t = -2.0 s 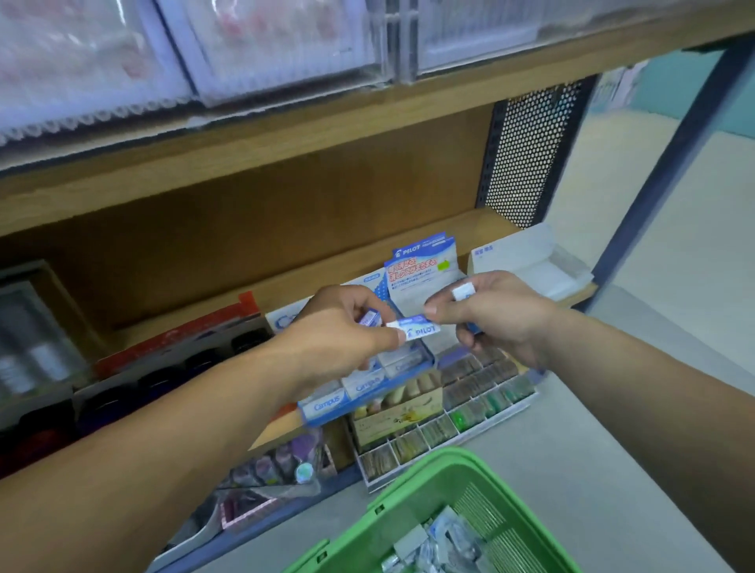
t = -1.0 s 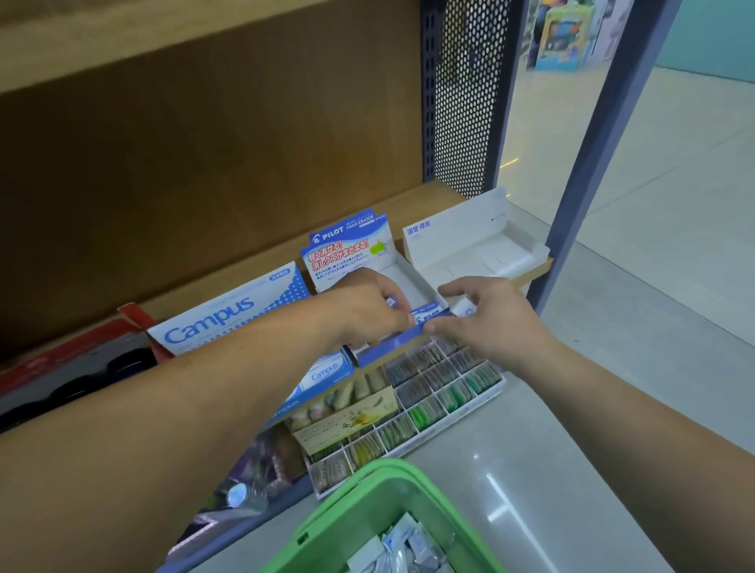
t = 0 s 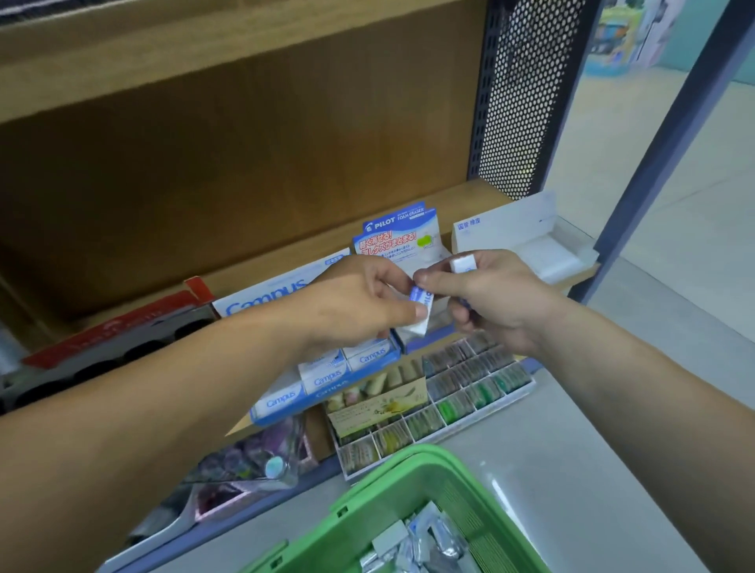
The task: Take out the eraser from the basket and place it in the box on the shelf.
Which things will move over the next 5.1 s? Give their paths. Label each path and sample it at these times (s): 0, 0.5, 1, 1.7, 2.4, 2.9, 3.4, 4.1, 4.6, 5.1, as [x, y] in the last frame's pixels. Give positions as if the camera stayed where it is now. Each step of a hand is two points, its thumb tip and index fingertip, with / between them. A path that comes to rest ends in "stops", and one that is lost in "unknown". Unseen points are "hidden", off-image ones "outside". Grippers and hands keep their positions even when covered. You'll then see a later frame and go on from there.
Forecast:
blue and white Pilot eraser: [419, 310] [439, 323] hidden hidden hidden hidden hidden hidden hidden hidden
blue and white Campus eraser: [464, 265] [486, 306] [425, 299] [376, 302] [394, 297] [377, 308] [369, 317] [366, 315] [374, 324] [303, 317]
plain white wrapped eraser: [328, 345] [340, 341] [352, 336] [300, 320] [326, 316] [299, 330] [282, 359] [279, 357] [342, 300] [351, 292]
left hand: [422, 312]/[412, 301] [431, 325]/[429, 323] [375, 347]/[371, 302] [283, 325]/[291, 314] [319, 324]/[317, 313] [290, 333]/[298, 311] [272, 364]/[282, 348] [279, 375]/[274, 349] [359, 317]/[338, 299] [295, 327]/[293, 310]
right hand: [414, 279]/[423, 285] [455, 328]/[469, 308] [425, 332]/[396, 315] [361, 325]/[354, 301] [382, 312]/[378, 300] [362, 323]/[363, 305] [352, 334]/[349, 315] [351, 334]/[349, 315] [356, 326]/[356, 303] [355, 276]/[357, 283]

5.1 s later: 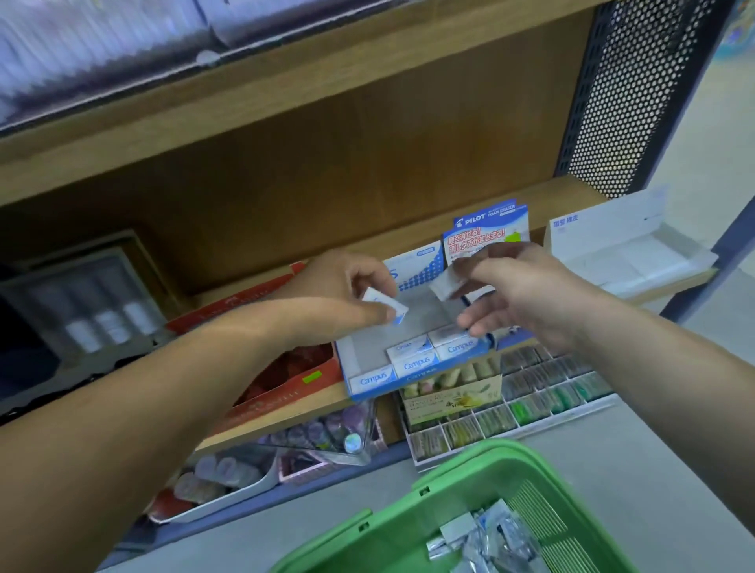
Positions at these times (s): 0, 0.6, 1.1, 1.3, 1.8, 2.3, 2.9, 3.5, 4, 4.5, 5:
blue and white Campus eraser: [386, 306] [368, 361] hidden hidden hidden hidden [369, 363] stops
plain white wrapped eraser: [447, 284] [440, 313] [551, 278] [601, 239] [632, 283] hidden hidden hidden hidden hidden hidden
left hand: [395, 313]/[393, 297] [379, 355]/[356, 360] [546, 297]/[533, 292] [600, 257]/[589, 255] [633, 271]/[627, 275] [611, 261]/[616, 257] outside outside outside outside outside/[479, 568]
right hand: [454, 268]/[452, 275] [438, 298]/[445, 305] [554, 271]/[550, 291] [703, 270]/[702, 266] [648, 288]/[675, 288] [637, 308]/[669, 312] outside outside outside outside [506, 569]/[495, 572]

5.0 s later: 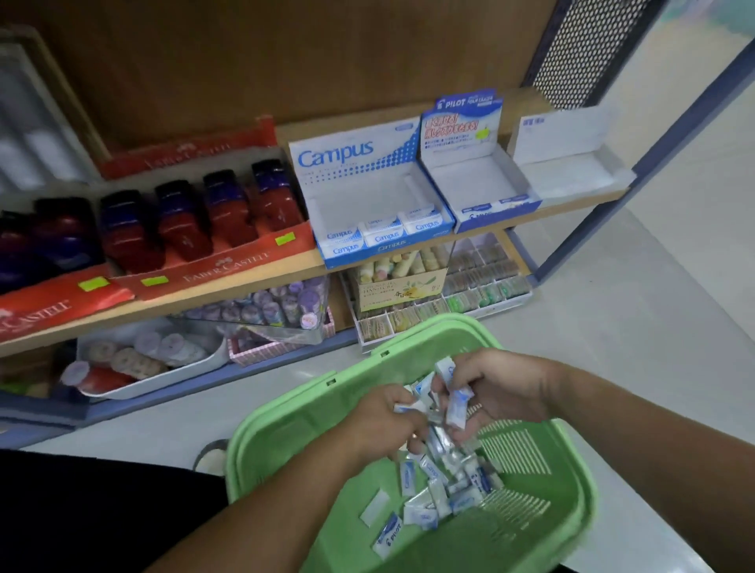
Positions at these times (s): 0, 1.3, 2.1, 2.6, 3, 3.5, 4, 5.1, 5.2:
blue and white Campus eraser: hidden [411, 169] [420, 198] stops
plain white wrapped eraser: hidden [373, 153] [399, 173] [395, 164] [397, 165] [389, 164] [428, 166] [616, 178] [616, 180]
blue and white Campus eraser: [458, 408] hidden [483, 161] hidden hidden hidden hidden hidden hidden
left hand: [423, 419]/[418, 404] [400, 166]/[393, 171] [422, 188]/[413, 185] [408, 178]/[413, 124] [387, 148]/[386, 157] [374, 167]/[377, 150] [424, 165]/[417, 155] [621, 174]/[608, 174] [620, 174]/[609, 175]
right hand: [446, 393]/[437, 396] [454, 161]/[452, 166] [426, 172]/[441, 157] [414, 163]/[411, 155] [411, 167]/[407, 156] [412, 173]/[402, 151] [460, 138]/[454, 135] [611, 185]/[654, 166] [609, 186]/[654, 165]

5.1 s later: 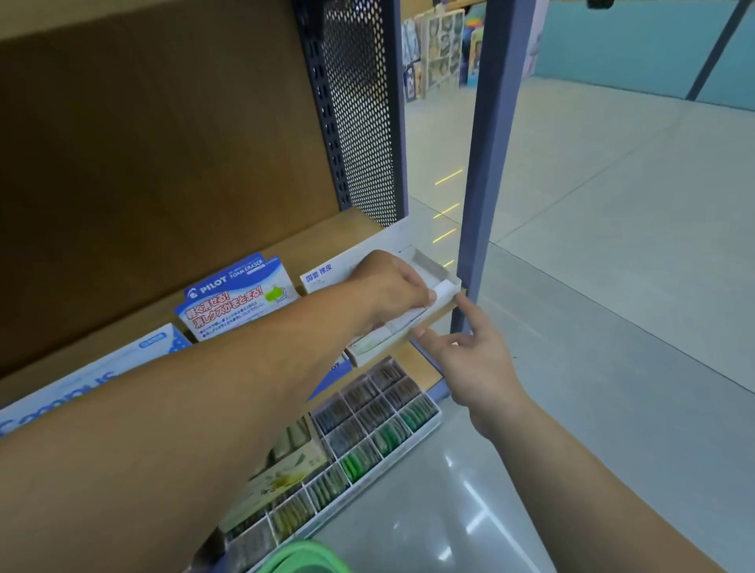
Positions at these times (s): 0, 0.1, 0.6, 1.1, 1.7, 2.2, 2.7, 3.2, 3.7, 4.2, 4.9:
blue and white Campus eraser: hidden hidden [330, 318] [137, 413] [84, 441] [132, 456] stops
blue and white Campus eraser: hidden hidden [400, 343] [276, 361] [214, 377] [206, 394] [168, 404] [77, 463] [89, 486] [74, 489] [74, 489]
left hand: [438, 292]/[427, 293] [435, 292]/[428, 295] [341, 342]/[338, 294] [120, 430]/[143, 423] [63, 419]/[81, 425] [111, 450]/[121, 464] [119, 408]/[130, 375] [70, 467]/[73, 438] [75, 482]/[94, 464] outside/[24, 448] outside
right hand: [418, 320]/[455, 284] [417, 320]/[448, 289] [385, 371]/[370, 324] [278, 405]/[246, 353] [212, 408]/[220, 382] [226, 409]/[204, 403] [196, 417]/[171, 405] [113, 503]/[142, 440] [161, 516]/[146, 420] [119, 557]/[126, 446] outside

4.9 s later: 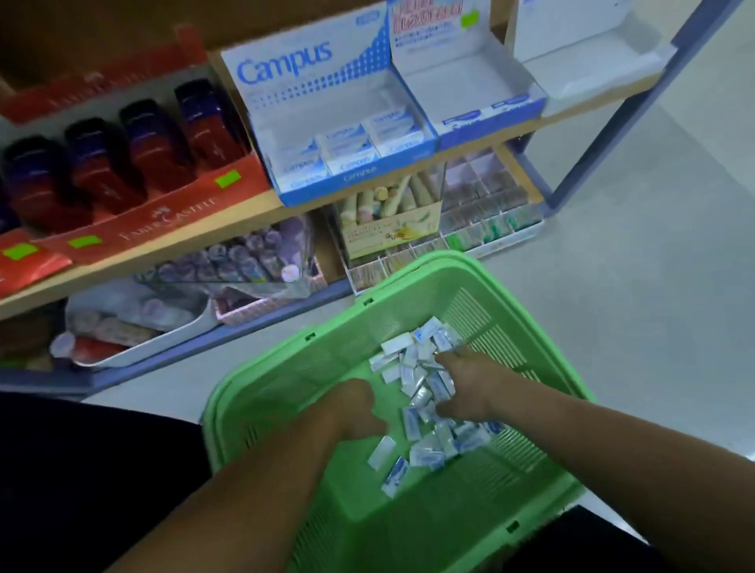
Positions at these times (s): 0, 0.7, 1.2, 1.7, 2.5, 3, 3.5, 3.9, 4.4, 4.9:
blue and white Campus eraser: hidden hidden hidden hidden hidden hidden hidden hidden [404, 319] [377, 133]
plain white wrapped eraser: hidden hidden hidden hidden hidden hidden hidden hidden [382, 328] [289, 126]
small bunch of wrapped erasers: hidden hidden hidden hidden hidden [430, 359] [441, 355] [432, 367] [460, 330] [501, 214]
left hand: [388, 430]/[370, 400] [428, 481]/[411, 471] [405, 430]/[384, 411] [418, 397]/[396, 333] [419, 395]/[390, 355] [429, 379]/[387, 367] [413, 394]/[388, 371] [402, 383]/[390, 379] [409, 347]/[399, 345] [356, 187]/[364, 190]
right hand: [434, 411]/[440, 358] [448, 431]/[449, 361] [427, 400]/[431, 374] [416, 384]/[428, 326] [428, 394]/[420, 343] [425, 381]/[415, 353] [447, 373]/[425, 354] [442, 384]/[414, 369] [447, 331]/[416, 318] [385, 168]/[398, 178]

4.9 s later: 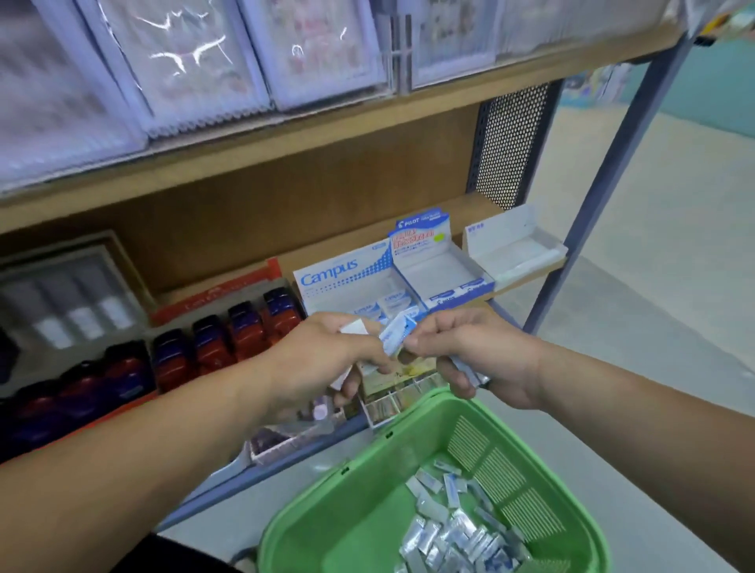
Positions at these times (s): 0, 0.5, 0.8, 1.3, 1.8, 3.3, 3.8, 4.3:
blue and white Campus eraser: [399, 331] [400, 301] [375, 308] [361, 305] [388, 283] hidden hidden hidden
plain white wrapped eraser: [353, 330] [330, 302] [311, 326] [329, 306] [363, 271] [370, 275] [458, 251] [538, 241]
small bunch of wrapped erasers: [470, 371] [452, 333] [426, 334] [410, 335] hidden [421, 291] [509, 267] hidden
left hand: [390, 361]/[392, 359] [358, 329]/[354, 335] [326, 355]/[335, 347] [364, 307]/[357, 312] [382, 280]/[374, 280] [378, 284]/[374, 262] [456, 254]/[447, 250] [533, 238]/[527, 237]
right hand: [404, 348]/[412, 354] [407, 297]/[403, 313] [384, 302]/[379, 319] [366, 299]/[361, 317] [407, 287]/[412, 285] [373, 262]/[381, 258] [485, 254]/[477, 244] [558, 261]/[568, 264]

